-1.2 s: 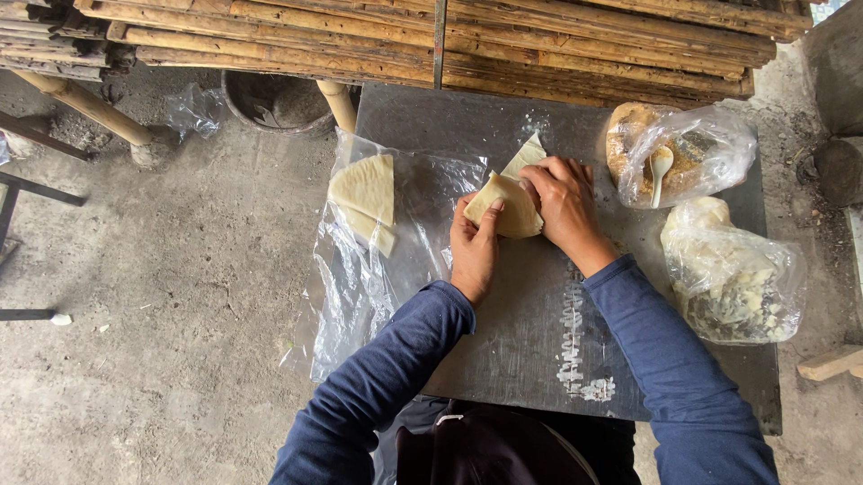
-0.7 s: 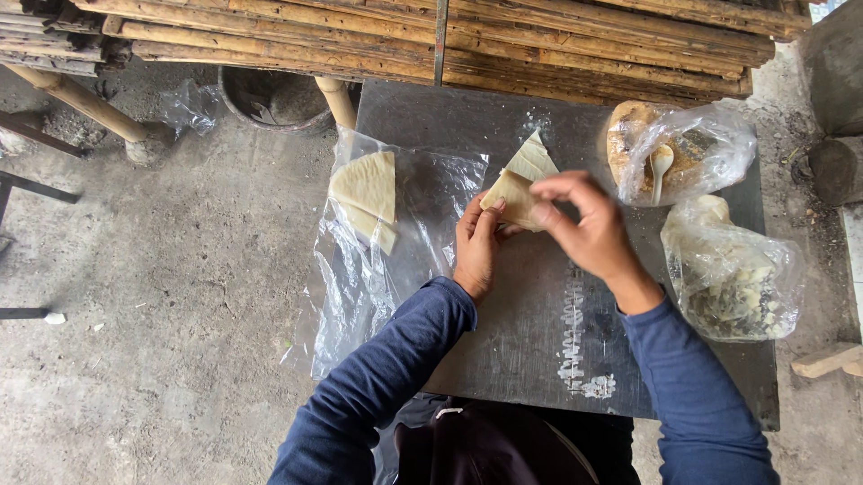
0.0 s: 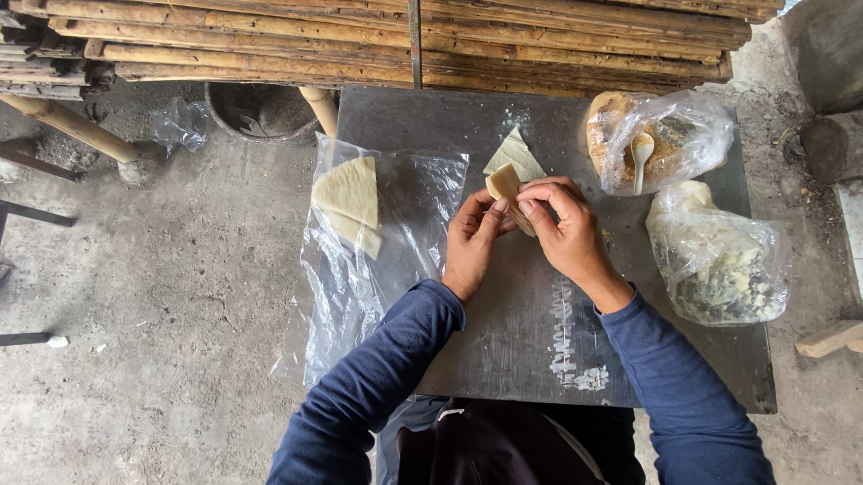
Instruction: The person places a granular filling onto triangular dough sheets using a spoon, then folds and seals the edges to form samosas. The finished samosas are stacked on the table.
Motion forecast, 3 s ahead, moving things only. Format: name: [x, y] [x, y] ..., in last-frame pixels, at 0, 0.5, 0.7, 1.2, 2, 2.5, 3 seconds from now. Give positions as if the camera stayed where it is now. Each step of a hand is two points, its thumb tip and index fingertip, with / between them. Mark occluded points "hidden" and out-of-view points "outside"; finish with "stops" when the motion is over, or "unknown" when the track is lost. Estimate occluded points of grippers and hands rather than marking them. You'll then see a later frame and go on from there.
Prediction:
left hand: [500, 205]/[506, 191] [493, 200]/[504, 191] [501, 204]/[507, 191] [498, 208]/[481, 183] [512, 209]/[512, 205] [510, 210]/[511, 208] [469, 193]/[477, 190]
right hand: [524, 201]/[523, 194] [516, 216]/[517, 187] [525, 208]/[525, 194] [533, 202]/[527, 193] [528, 207]/[532, 201] [537, 201]/[539, 197] [512, 234]/[505, 216]

